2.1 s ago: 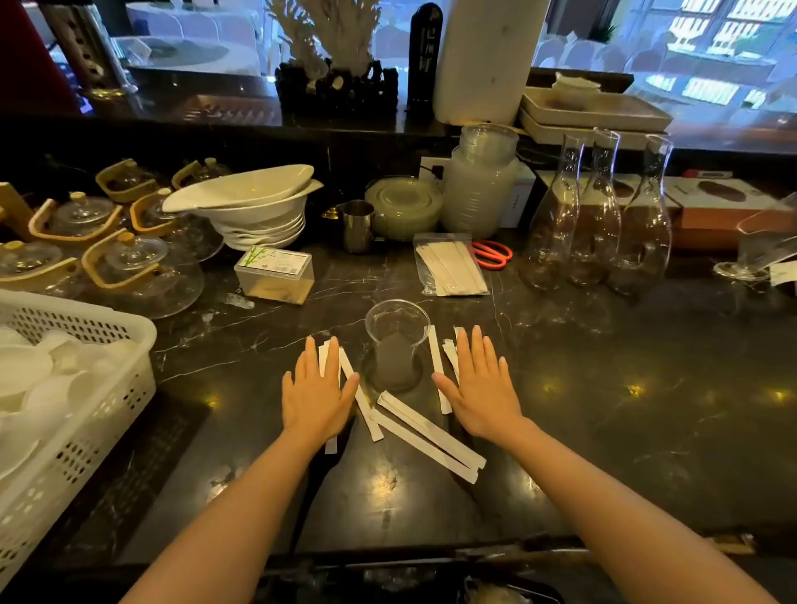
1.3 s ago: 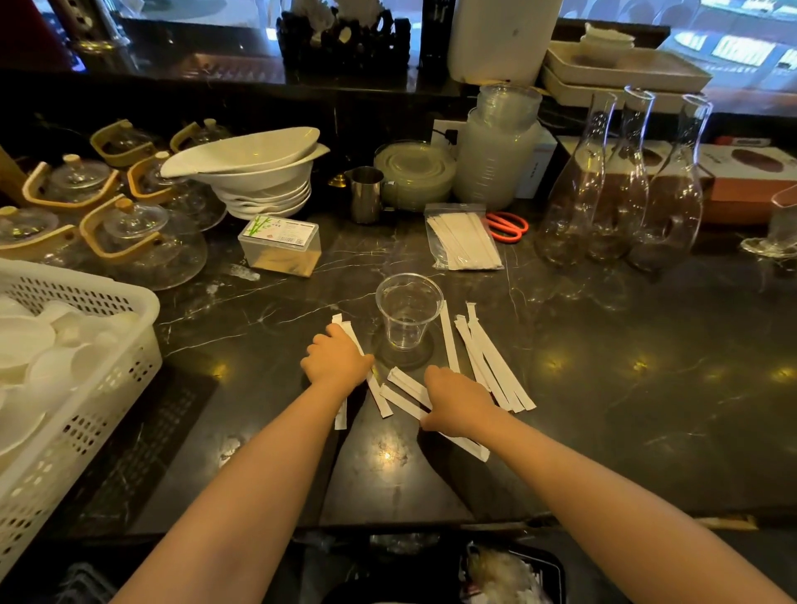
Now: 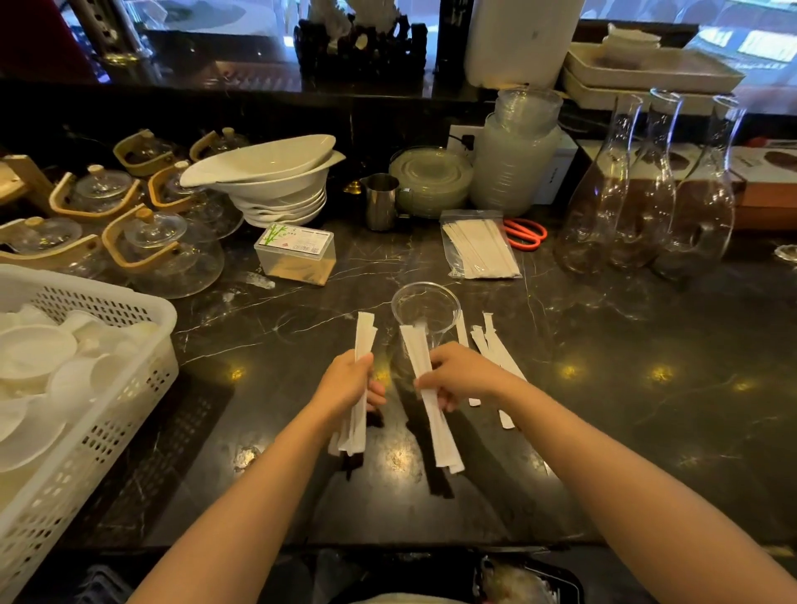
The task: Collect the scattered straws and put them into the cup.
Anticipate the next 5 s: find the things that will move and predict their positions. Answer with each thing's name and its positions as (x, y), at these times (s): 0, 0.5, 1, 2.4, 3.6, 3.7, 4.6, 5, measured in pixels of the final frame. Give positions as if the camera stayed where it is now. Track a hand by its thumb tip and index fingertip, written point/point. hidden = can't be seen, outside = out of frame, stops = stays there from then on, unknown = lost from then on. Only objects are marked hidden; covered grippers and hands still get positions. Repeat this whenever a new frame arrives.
bunch of paper-wrapped straws: (357, 384) (415, 375) (411, 369) (440, 335) (446, 376) (445, 377) (432, 262) (423, 307)
handful of paper-wrapped straws: (496, 357) (496, 357) (516, 375) (525, 302) hidden hidden hidden hidden
left hand: (370, 352)/(378, 368) (419, 326)/(435, 332) (428, 332)/(432, 355) (461, 326)/(466, 340) (478, 381)/(475, 337) (481, 378)/(476, 341) (467, 228)/(462, 221) (447, 280)/(446, 264)
right hand: (414, 380)/(422, 383) (415, 362)/(410, 356) (480, 342)/(503, 329) (485, 320)/(485, 312) (424, 383)/(416, 375) (424, 383)/(417, 377) (425, 246)/(415, 238) (410, 293)/(401, 290)

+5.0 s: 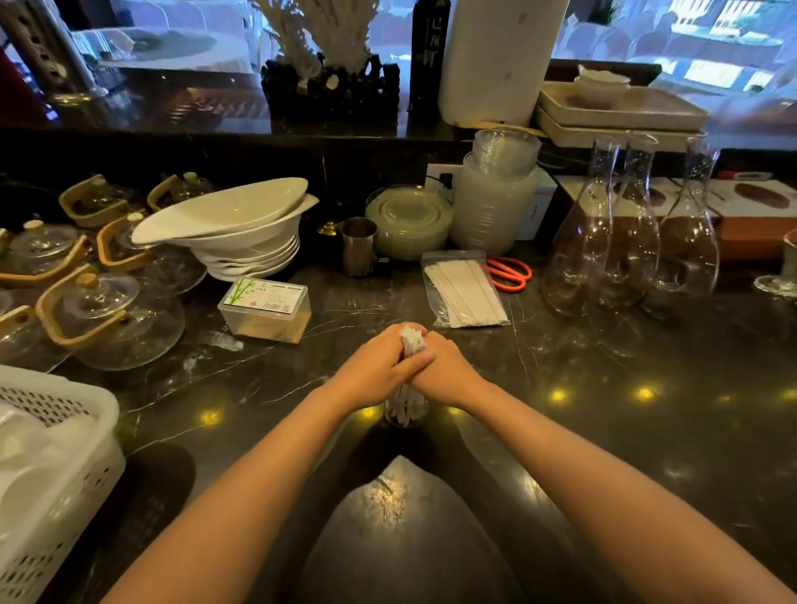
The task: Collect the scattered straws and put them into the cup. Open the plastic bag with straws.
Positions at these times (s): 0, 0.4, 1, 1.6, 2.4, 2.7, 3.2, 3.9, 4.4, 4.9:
bunch of paper-wrapped straws: (408, 374) (405, 377) (399, 347) stops
clear zip plastic bag: (464, 290) (464, 290) (464, 290) (464, 290) (462, 288) (460, 289) (456, 247) (394, 330) (373, 459) (370, 459)
large bundle of paper-wrapped straws: (466, 293) (466, 293) (466, 293) (466, 293) (465, 291) (462, 293) (459, 253) (395, 344) (377, 475) (374, 478)
left hand: (435, 350)/(432, 327) (433, 353)/(422, 305) (392, 318)/(391, 292) (412, 256)/(407, 233) (432, 286)/(435, 290) (442, 296)/(444, 291) (436, 247)/(434, 249) (364, 307)/(371, 311) (346, 441)/(344, 455) (344, 440)/(337, 414)
right hand: (394, 363)/(383, 357) (376, 373)/(386, 345) (404, 348)/(401, 305) (458, 265)/(467, 242) (478, 292)/(494, 293) (469, 303)/(478, 304) (463, 272)/(464, 257) (412, 357)/(403, 326) (407, 426)/(401, 418) (367, 418)/(383, 428)

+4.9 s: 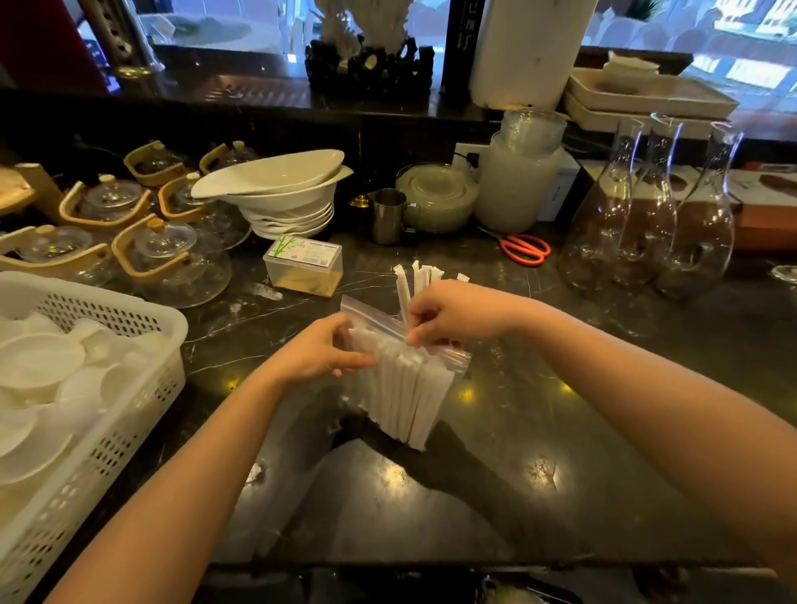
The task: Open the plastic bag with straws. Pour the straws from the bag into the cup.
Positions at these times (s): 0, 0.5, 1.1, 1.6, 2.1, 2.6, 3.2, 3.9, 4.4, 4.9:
large bundle of paper-wrapped straws: (403, 386) (399, 392) (404, 397) (399, 394) (396, 400) (393, 401) (398, 384) (388, 382) (397, 379) (398, 375)
left hand: (377, 361)/(371, 341) (395, 304)/(402, 354) (392, 311)/(408, 355) (383, 305)/(391, 347) (390, 327)/(403, 345) (390, 316)/(402, 349) (383, 327)/(382, 353) (325, 330)/(344, 321) (407, 380)/(363, 289) (426, 412)/(383, 323)
right hand: (401, 336)/(415, 340) (378, 338)/(397, 340) (372, 359)/(401, 357) (370, 325)/(376, 355) (379, 341)/(398, 354) (381, 343)/(384, 361) (404, 335)/(428, 340) (438, 321)/(423, 324) (427, 339)/(387, 299) (416, 360)/(383, 303)

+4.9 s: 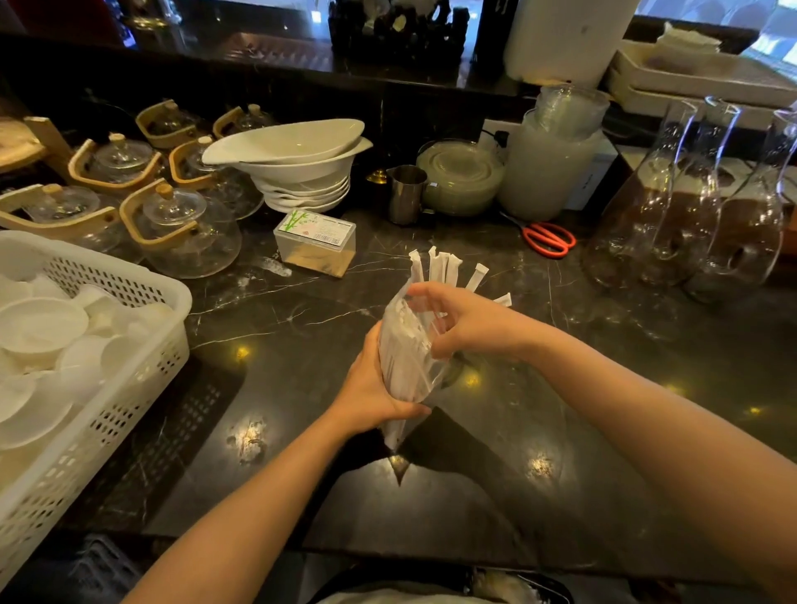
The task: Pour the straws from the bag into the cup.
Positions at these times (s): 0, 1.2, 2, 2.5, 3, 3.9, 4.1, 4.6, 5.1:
clear zip plastic bag: (407, 367) (403, 388) (378, 273) (481, 210) (459, 262) (446, 259) (450, 268) (457, 238) (467, 165)
large bundle of paper-wrapped straws: (406, 367) (405, 376) (409, 272) (487, 217) (458, 276) (447, 299) stops
left hand: (432, 407)/(394, 311) (422, 415)/(407, 377) (392, 284)/(397, 275) (467, 236)/(477, 170) (485, 280)/(493, 237) (460, 233)/(476, 224) (466, 247)/(480, 237) (471, 221)/(477, 224) (474, 143)/(489, 147)
right hand: (426, 355)/(395, 290) (396, 428)/(378, 389) (368, 275)/(345, 218) (436, 222)/(463, 183) (429, 278)/(443, 236) (452, 248)/(447, 237) (455, 259)/(449, 244) (465, 234)/(461, 224) (482, 157)/(486, 160)

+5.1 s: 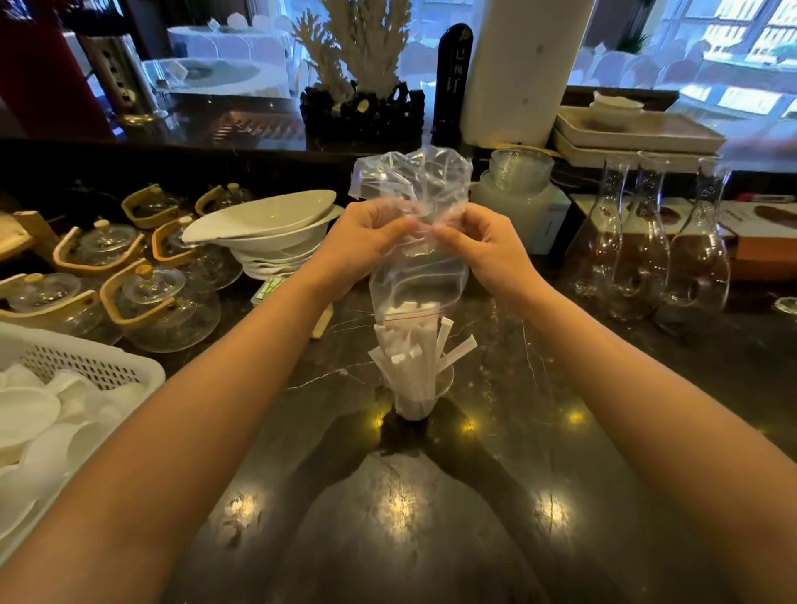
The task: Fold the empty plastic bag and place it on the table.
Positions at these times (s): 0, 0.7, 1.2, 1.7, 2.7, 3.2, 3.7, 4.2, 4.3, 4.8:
clear zip plastic bag: (416, 237) (416, 283) (413, 314) (391, 359) (385, 254) (396, 223) (413, 233) (404, 248) (378, 217) (407, 201)
left hand: (419, 218)/(433, 221) (353, 202)/(360, 212) (304, 246)/(314, 265) (381, 300)/(385, 318) (268, 224)/(288, 223) (376, 306)/(365, 283) (323, 253)/(350, 254) (363, 259)/(374, 276) (343, 237)/(360, 249) (370, 210)/(385, 226)
right hand: (429, 229)/(432, 232) (417, 281)/(428, 260) (445, 299)/(458, 288) (441, 349)/(425, 308) (441, 281)/(448, 264) (490, 225)/(498, 234) (497, 194)/(498, 200) (486, 179)/(468, 202) (445, 210)/(443, 232) (454, 230)/(462, 242)

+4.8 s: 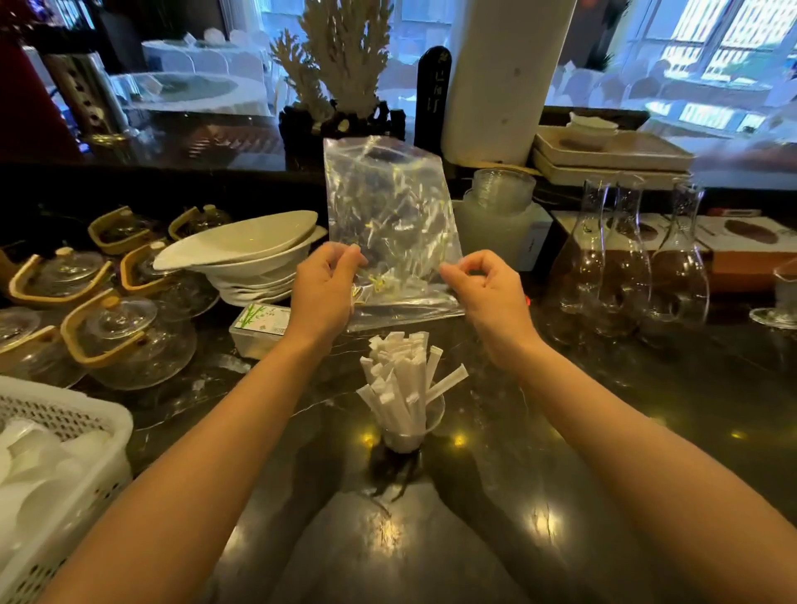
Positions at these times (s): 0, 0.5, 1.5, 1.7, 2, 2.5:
clear zip plastic bag: (392, 234) (415, 242) (440, 334) (441, 331) (441, 332) (434, 334)
left hand: (354, 241)/(370, 258) (411, 223)/(428, 229) (417, 327)/(419, 304) (416, 326)/(414, 300) (422, 330)/(416, 293) (431, 341)/(419, 299)
right hand: (442, 260)/(451, 273) (466, 216)/(458, 232) (465, 337)/(450, 311) (467, 332)/(460, 306) (450, 319)/(456, 291) (434, 320)/(449, 299)

